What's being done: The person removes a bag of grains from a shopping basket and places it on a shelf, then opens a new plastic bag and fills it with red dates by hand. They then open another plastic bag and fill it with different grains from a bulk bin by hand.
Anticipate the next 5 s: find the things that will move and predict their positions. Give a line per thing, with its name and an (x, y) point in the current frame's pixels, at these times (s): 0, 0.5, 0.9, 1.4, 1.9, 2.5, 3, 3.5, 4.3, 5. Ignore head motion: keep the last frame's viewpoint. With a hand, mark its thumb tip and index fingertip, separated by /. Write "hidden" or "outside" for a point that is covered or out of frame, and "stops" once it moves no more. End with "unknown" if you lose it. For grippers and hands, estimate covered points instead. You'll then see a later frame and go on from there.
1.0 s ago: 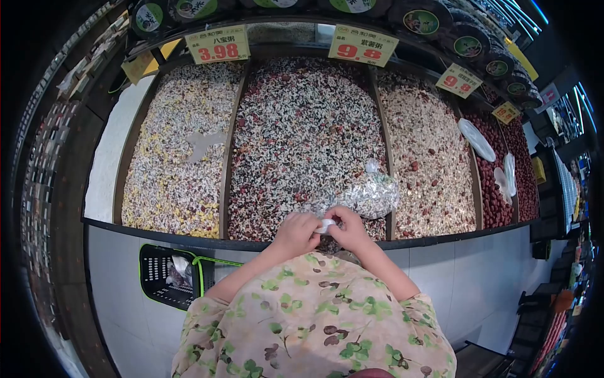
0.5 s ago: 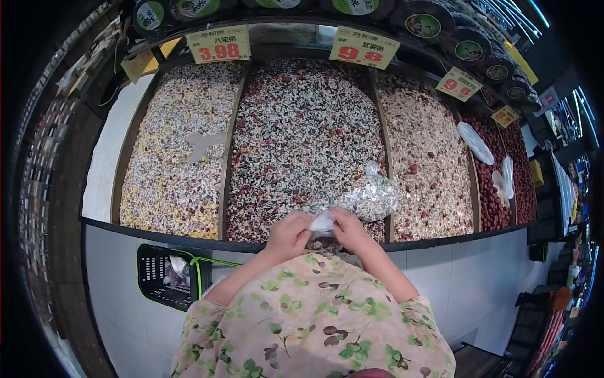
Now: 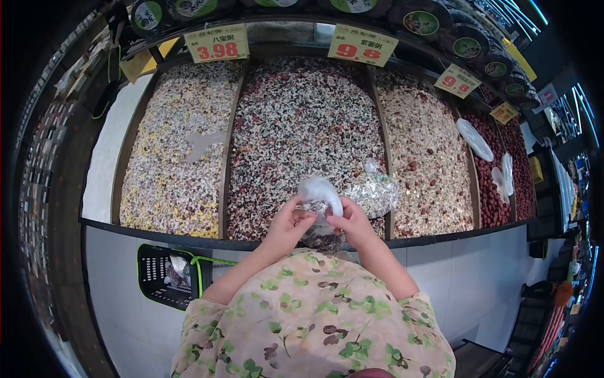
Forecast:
clear plastic bag of dark mixed grains: (320, 219) (321, 218) (324, 220) (323, 255) (320, 257) (308, 251) (321, 245) (322, 241) (328, 234) (328, 218)
left hand: (309, 219)/(309, 200) (314, 228)/(313, 223) (307, 225)/(302, 222) (307, 236)/(307, 233) (321, 251)/(323, 232) (310, 235)/(311, 235) (307, 236)/(304, 237) (288, 228)/(295, 221) (295, 228)/(299, 231) (277, 195)/(286, 189)
right hand: (328, 219)/(330, 209) (320, 232)/(319, 205) (332, 223)/(332, 220) (342, 239)/(333, 231) (327, 241)/(332, 229) (316, 252)/(316, 232) (347, 221)/(342, 223) (351, 227)/(344, 215) (368, 213)/(374, 197) (324, 245)/(326, 237)

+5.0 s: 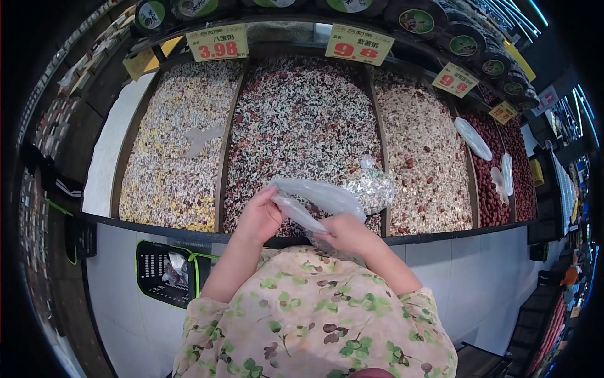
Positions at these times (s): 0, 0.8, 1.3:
clear plastic bag of dark mixed grains: (321, 210) (317, 161) (323, 164)
left hand: (270, 187)/(279, 181) (290, 182)/(276, 160) (292, 157)/(287, 155)
right hand: (317, 238)/(319, 230) (331, 121)/(325, 120) (341, 141)/(341, 128)

